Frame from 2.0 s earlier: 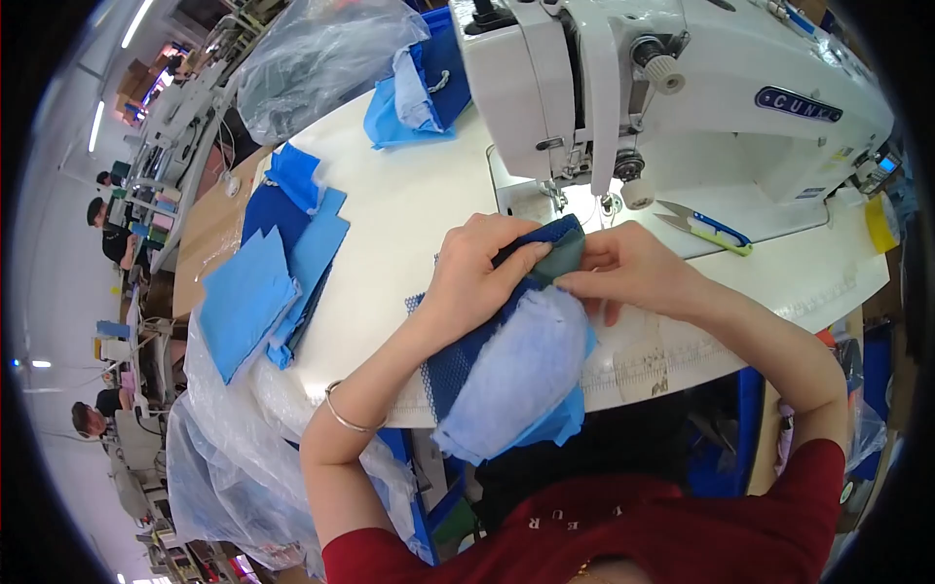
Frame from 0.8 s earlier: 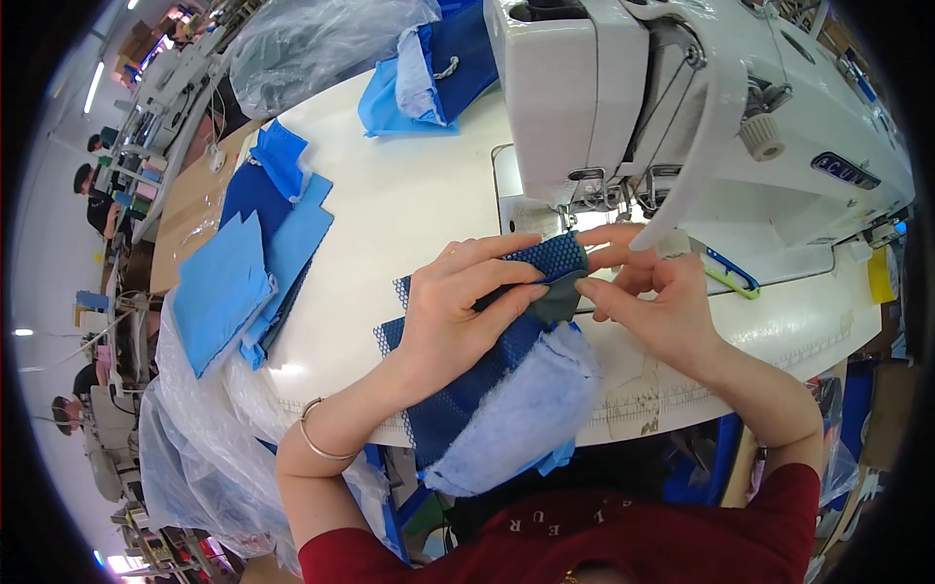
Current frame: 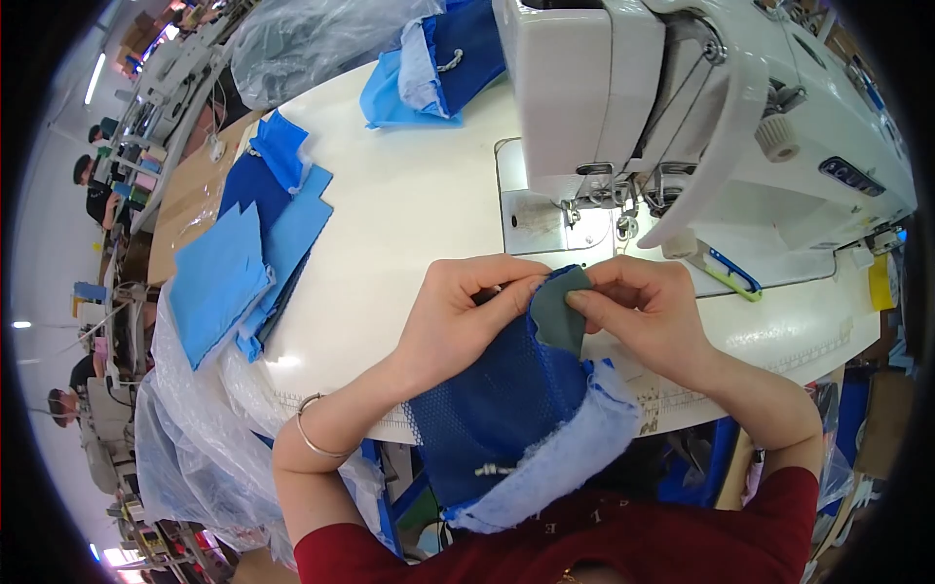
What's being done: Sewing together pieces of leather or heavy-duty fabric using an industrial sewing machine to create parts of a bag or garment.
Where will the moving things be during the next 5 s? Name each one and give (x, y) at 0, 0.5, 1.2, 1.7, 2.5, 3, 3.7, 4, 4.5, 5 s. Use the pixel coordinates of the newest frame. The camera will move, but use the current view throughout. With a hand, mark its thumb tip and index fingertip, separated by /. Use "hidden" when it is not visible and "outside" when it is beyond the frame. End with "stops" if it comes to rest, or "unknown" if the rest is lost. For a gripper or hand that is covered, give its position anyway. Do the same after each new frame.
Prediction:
blue mesh pouch with padded lining: (519, 401) (523, 400) (519, 400) (520, 400) (521, 401) (506, 391) (434, 379) (466, 354) stops
left hand: (535, 284)/(544, 276) (535, 287)/(542, 280) (550, 298)/(549, 296) (544, 298)/(545, 284) (541, 295)/(547, 281) (539, 278)/(541, 265) (542, 258)/(536, 250) (550, 239)/(543, 234) (551, 239)/(547, 226) (551, 232)/(546, 225)
right hand: (574, 303)/(569, 292) (575, 308)/(572, 295) (571, 300)/(577, 294) (574, 295)/(574, 289) (580, 288)/(573, 276) (576, 280)/(569, 269) (477, 414)/(454, 347) (588, 317)/(581, 279) (588, 290)/(585, 255) (589, 288)/(586, 253)

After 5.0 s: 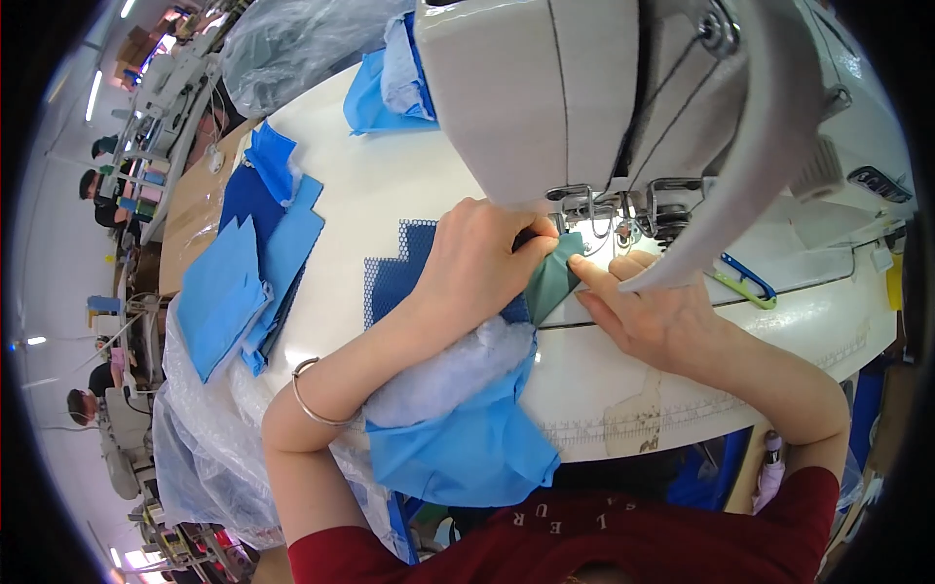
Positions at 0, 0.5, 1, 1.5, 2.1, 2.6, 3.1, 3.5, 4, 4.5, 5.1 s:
blue mesh pouch with padded lining: (457, 365) (457, 356) (464, 349) (463, 348) (464, 341) (459, 334) (450, 313) (445, 321) (427, 353) stops
left hand: (545, 239)/(541, 231) (544, 229)/(537, 216) (547, 227)/(535, 204) (547, 216)/(537, 204) (545, 207)/(532, 184) (542, 206)/(536, 183) (538, 186)/(536, 164) (546, 190)/(544, 165) (494, 207)/(490, 202) (386, 171)/(396, 155) (349, 242)/(341, 229)
right hand: (588, 299)/(582, 263) (584, 286)/(579, 249) (587, 281)/(579, 243) (600, 285)/(580, 253) (595, 281)/(573, 242) (587, 281)/(573, 245) (594, 279)/(573, 248) (595, 276)/(572, 246) (598, 281)/(578, 251) (598, 271)/(580, 247) (602, 264)/(585, 243)

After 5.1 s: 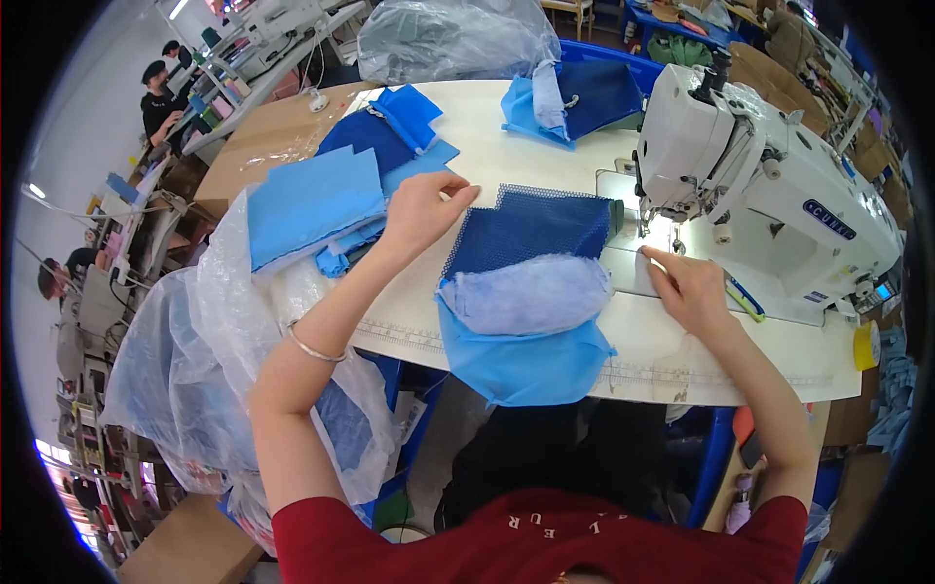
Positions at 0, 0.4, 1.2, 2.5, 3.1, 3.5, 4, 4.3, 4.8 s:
blue mesh pouch with padded lining: (526, 289) (537, 298) (527, 243) (591, 200) (579, 249) (573, 260) (604, 245) (595, 243) (586, 233)
left hand: (478, 197)/(465, 188) (493, 242)/(464, 228) (553, 279)/(566, 281) (455, 204)/(458, 188) (481, 175)/(495, 177) (513, 176)/(514, 173) (582, 279)/(622, 257) (582, 286)/(621, 265) (582, 294)/(611, 264)
right hand: (656, 270)/(647, 252) (662, 273)/(653, 254) (630, 238)/(586, 266) (629, 297)/(622, 311) (670, 258)/(628, 247) (642, 309)/(626, 306) (613, 260)/(586, 255) (601, 300)/(579, 286) (580, 328)/(564, 325)

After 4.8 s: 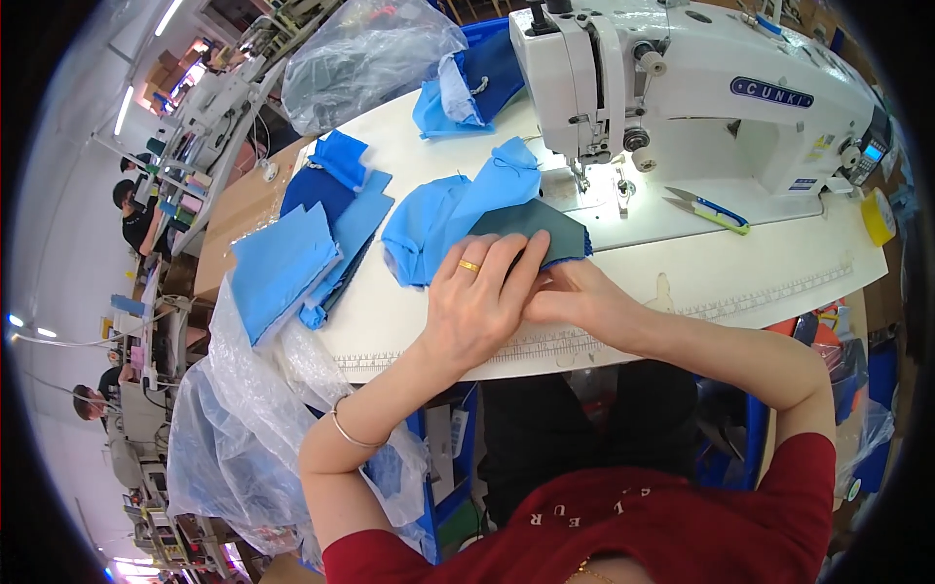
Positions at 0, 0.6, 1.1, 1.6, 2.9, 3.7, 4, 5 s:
blue mesh pouch with padded lining: (482, 222) (488, 279) (531, 287) (533, 297) (536, 304) (536, 301) (529, 273) (522, 275)
left hand: (525, 276)/(537, 238) (515, 210)/(506, 206) (552, 225)/(556, 213) (560, 231)/(546, 217) (556, 237)/(547, 231) (562, 226)/(558, 222) (558, 203)/(552, 195) (571, 202)/(566, 193)
right hand: (529, 311)/(518, 311) (583, 268)/(577, 272) (605, 236)/(622, 240) (595, 252)/(605, 251) (594, 255)/(611, 252) (599, 249)/(615, 240) (593, 284)/(587, 252) (586, 309)/(577, 259)

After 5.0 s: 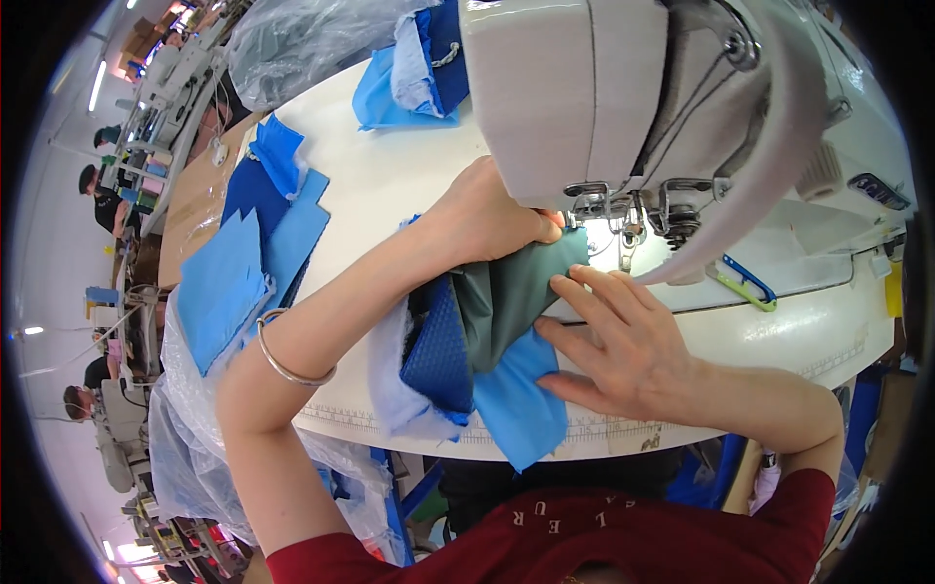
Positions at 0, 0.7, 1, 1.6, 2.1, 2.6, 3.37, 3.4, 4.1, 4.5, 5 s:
blue mesh pouch with padded lining: (479, 336) (478, 324) (480, 319) (471, 309) (466, 295) (466, 291) (470, 283) (469, 284) (425, 303) (404, 335) (433, 389)
left hand: (553, 237)/(549, 218) (551, 230)/(546, 191) (554, 231)/(553, 181) (533, 315)/(550, 272) (524, 294)/(560, 267) (526, 290)/(554, 261) (527, 260)/(550, 239) (527, 260)/(549, 238) (460, 279)/(489, 262) (376, 295)/(387, 281) (513, 487)/(539, 487)
right hand: (556, 380)/(552, 325) (555, 375)/(549, 318) (555, 371)/(551, 310) (569, 349)/(568, 312) (592, 286)/(587, 256) (602, 283)/(590, 254) (600, 283)/(584, 255) (600, 282)/(586, 255) (609, 272)/(595, 253) (604, 265)/(593, 251) (528, 377)/(523, 352)

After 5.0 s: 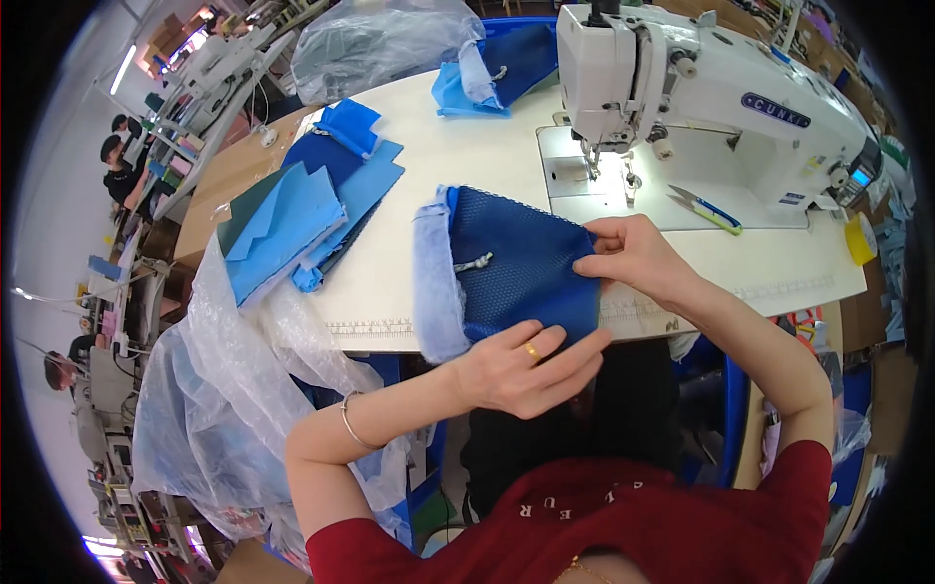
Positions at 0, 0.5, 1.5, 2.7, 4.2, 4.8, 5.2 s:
blue mesh pouch with padded lining: (504, 274) (533, 379) (531, 341) (543, 362) (589, 345) (538, 279) (535, 325)
left hand: (571, 364)/(596, 350) (528, 291)/(536, 260) (464, 182)/(501, 212) (457, 256)/(472, 275) (514, 366)/(549, 291) (380, 213)/(391, 154) (532, 206)/(514, 249)
right hand: (577, 263)/(568, 256) (582, 310)/(543, 274) (640, 299)/(615, 286) (629, 364)/(590, 349) (664, 272)/(664, 260) (602, 274)/(568, 246) (582, 303)/(552, 279)

